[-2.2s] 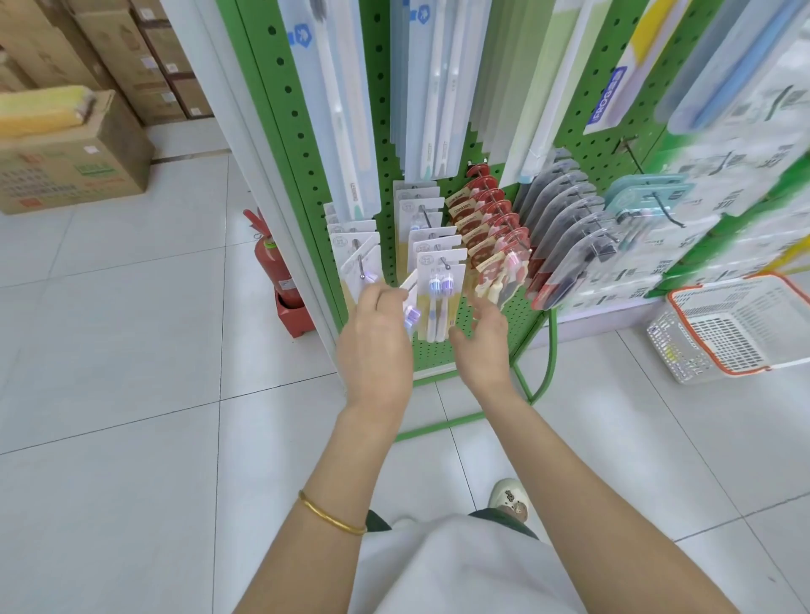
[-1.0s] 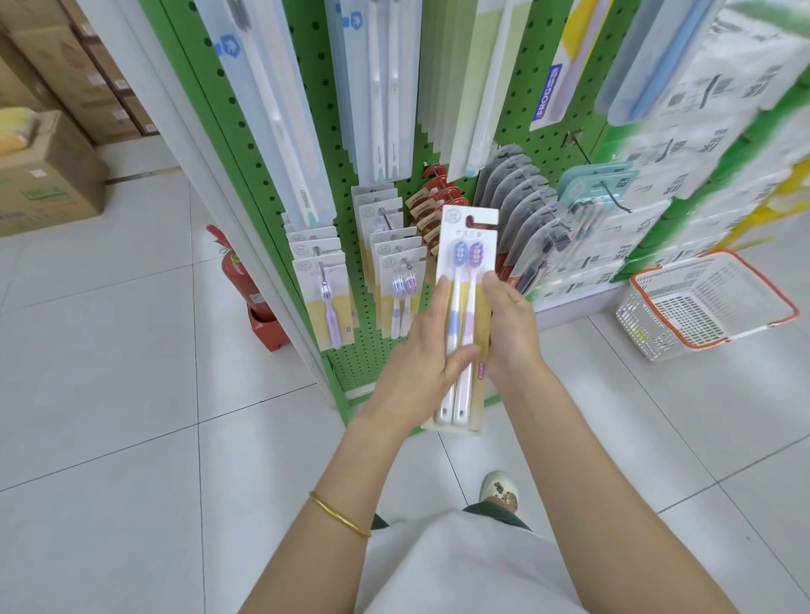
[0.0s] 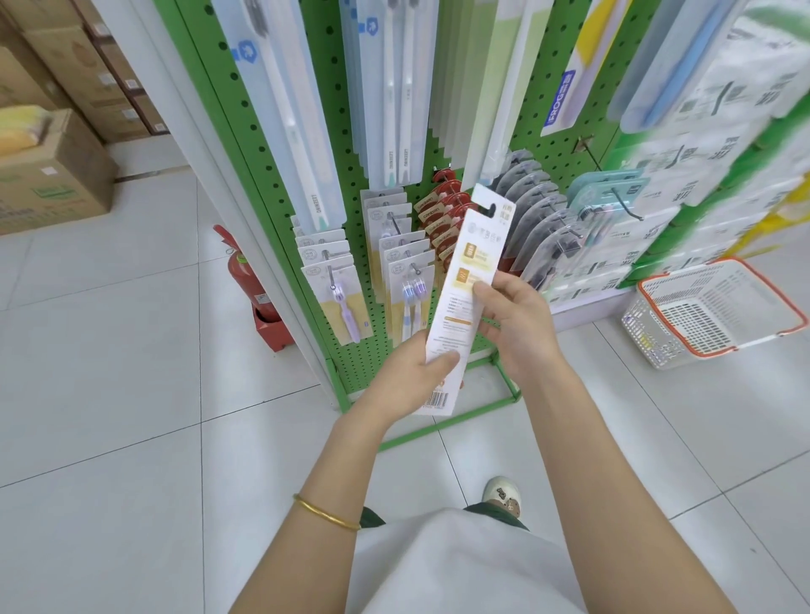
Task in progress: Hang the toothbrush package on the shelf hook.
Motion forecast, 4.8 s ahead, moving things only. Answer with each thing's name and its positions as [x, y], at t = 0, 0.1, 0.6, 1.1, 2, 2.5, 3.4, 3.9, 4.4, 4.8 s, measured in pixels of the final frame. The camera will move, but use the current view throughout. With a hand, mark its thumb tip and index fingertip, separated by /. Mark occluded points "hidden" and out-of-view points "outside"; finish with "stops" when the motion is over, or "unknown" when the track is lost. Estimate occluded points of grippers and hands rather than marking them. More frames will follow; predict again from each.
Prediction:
blue and purple toothbrush twin pack: [464, 301] [459, 302] [429, 336] [453, 327] [447, 324] [424, 323] [411, 288] [415, 296] stops
left hand: [457, 350]/[460, 338] [454, 337]/[461, 334] [426, 272]/[423, 253] [406, 261]/[402, 231] [383, 265]/[395, 243] [377, 267]/[389, 248] [370, 246]/[382, 212] [367, 240]/[382, 221] [365, 252]/[377, 227] [369, 273]/[370, 243]
right hand: [474, 288]/[468, 281] [472, 290]/[467, 285] [441, 326]/[440, 321] [448, 318]/[423, 303] [416, 322]/[449, 300] [393, 323]/[430, 308] [381, 302]/[423, 282] [396, 316]/[446, 279] stops

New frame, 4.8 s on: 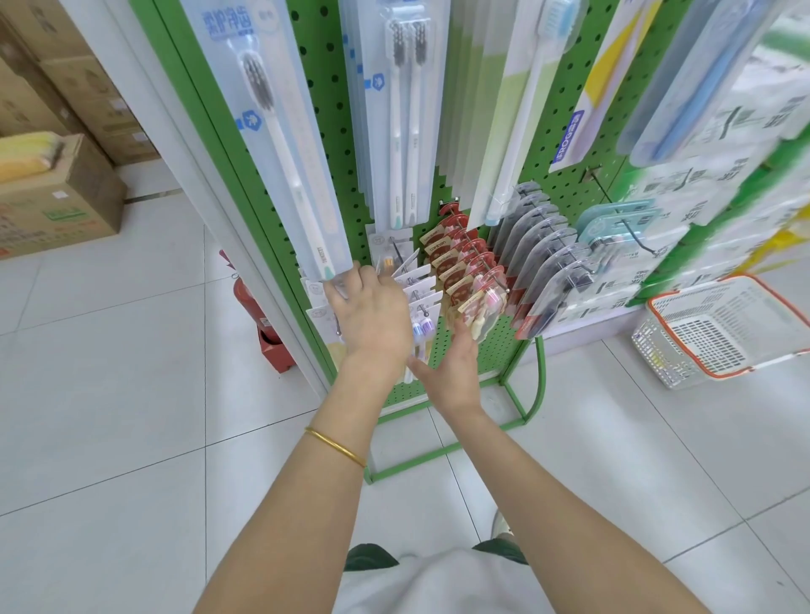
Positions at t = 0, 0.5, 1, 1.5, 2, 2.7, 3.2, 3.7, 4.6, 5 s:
blue and purple toothbrush twin pack: [404, 267] [372, 299] [390, 377] [523, 430] [593, 423] [606, 345] [569, 378] [556, 395] [448, 375] [430, 348]
left hand: [376, 315]/[376, 282] [374, 352]/[373, 327] [376, 400]/[381, 358] [435, 347]/[451, 331] [578, 378]/[540, 322] [566, 443]/[563, 336] [556, 365]/[559, 362] [509, 323]/[514, 310] [378, 327]/[396, 295] [366, 328]/[383, 291]
right hand: [406, 356]/[458, 317] [430, 367]/[463, 325] [443, 376]/[445, 348] [500, 369]/[497, 395] [568, 359]/[564, 366] [609, 305]/[574, 310] [559, 344]/[560, 342] [553, 365]/[494, 356] [411, 377]/[447, 351] [396, 357]/[433, 344]

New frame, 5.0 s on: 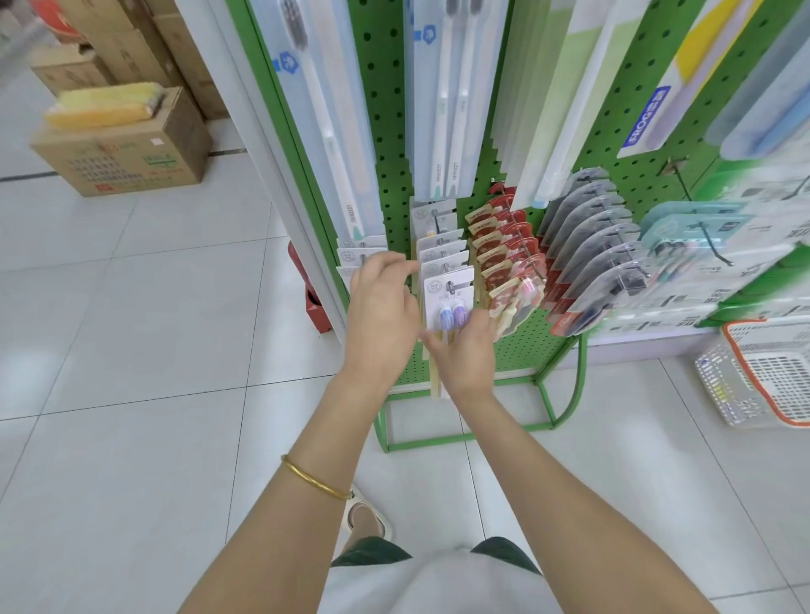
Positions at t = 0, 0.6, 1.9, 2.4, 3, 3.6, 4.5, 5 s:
orange and black toothbrush twin pack: hidden hidden hidden [410, 232] [412, 277] [481, 394] [573, 362] [619, 333]
left hand: [388, 294]/[412, 261] [398, 252]/[419, 208] [397, 252]/[415, 228] [394, 276]/[406, 257] [413, 322]/[414, 295] [436, 365]/[440, 331] [592, 380]/[564, 306] [591, 439]/[584, 322]
right hand: [418, 330]/[458, 325] [417, 322]/[463, 305] [427, 324]/[480, 280] [429, 327]/[480, 284] [439, 343]/[490, 298] [492, 359]/[481, 351] [599, 320]/[604, 326] [643, 308]/[644, 313]

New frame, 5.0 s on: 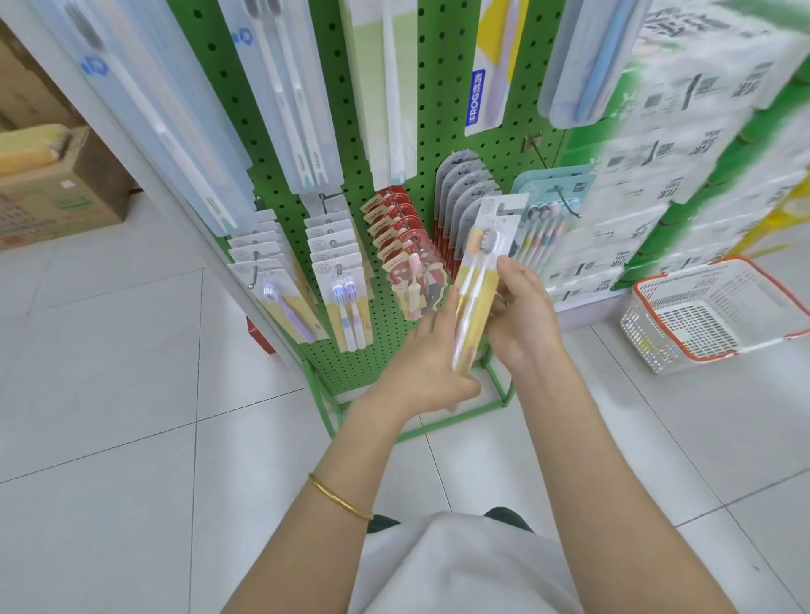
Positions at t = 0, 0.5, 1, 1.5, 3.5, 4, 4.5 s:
orange and black toothbrush twin pack: [481, 284] [435, 325] [412, 345] [391, 339] [305, 271] stops
left hand: [475, 381]/[455, 280] [448, 317]/[453, 314] [403, 254]/[403, 247] [384, 259]/[378, 243] [295, 228]/[301, 202] unknown
right hand: [494, 258]/[495, 263] [453, 291]/[455, 284] [426, 309]/[429, 302] [414, 295]/[377, 311] [327, 299]/[367, 283] [325, 301]/[374, 270] [324, 301]/[377, 265]

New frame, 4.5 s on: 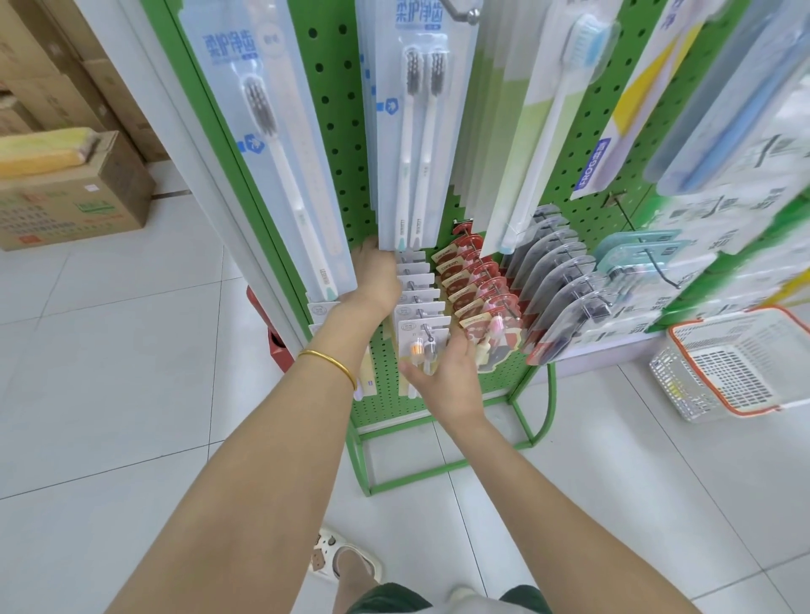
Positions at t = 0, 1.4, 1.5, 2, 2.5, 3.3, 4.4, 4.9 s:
orange and black toothbrush twin pack: [421, 352] [428, 367] [436, 368] [447, 384] stops
blue and purple toothbrush twin pack: hidden hidden [379, 280] [384, 307] [394, 370] [512, 442] [568, 370] [522, 438]
left hand: [379, 277]/[379, 243] [384, 310]/[378, 293] [389, 321]/[381, 298] [402, 336]/[381, 319] [396, 431]/[394, 398] [486, 371]/[479, 349] [562, 493]/[552, 390] [516, 372]/[517, 359]
right hand: [399, 360]/[453, 322] [397, 368]/[449, 331] [404, 370]/[453, 328] [420, 385]/[459, 336] [436, 404]/[466, 358] [512, 391]/[504, 411] [603, 336]/[565, 345] [526, 409]/[529, 406]

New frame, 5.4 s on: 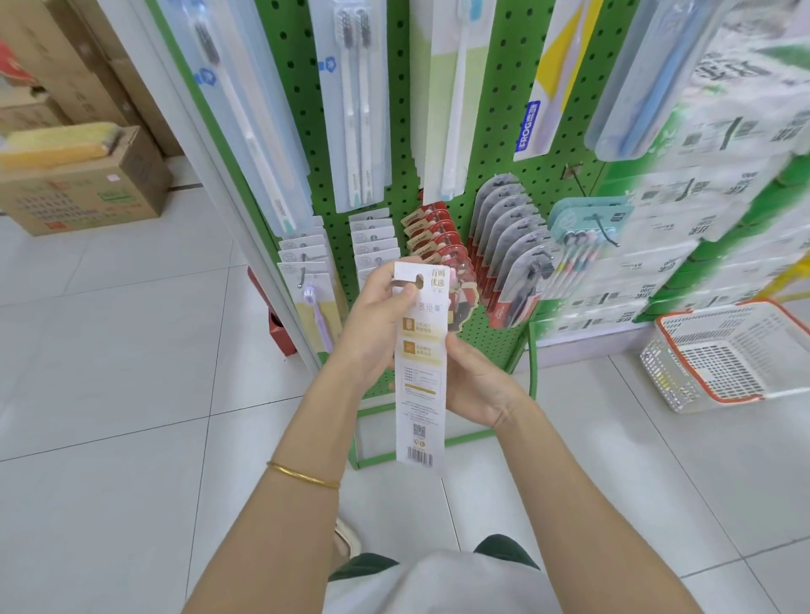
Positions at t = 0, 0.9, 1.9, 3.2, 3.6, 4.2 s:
blue and purple toothbrush twin pack: [421, 365] [396, 339] [387, 298] stops
single purple toothbrush pack: [316, 310] [316, 310] [316, 310] [337, 315] [341, 332] [352, 373]
left hand: [414, 287]/[424, 264] [355, 299]/[354, 269] [355, 301]/[346, 272] [288, 277]/[294, 257] [286, 267]/[287, 275] [284, 289]/[284, 279]
right hand: [427, 333]/[390, 329] [369, 327]/[407, 315] [365, 301]/[399, 288] [335, 294]/[334, 295] [332, 287]/[327, 287] [336, 304]/[332, 309]

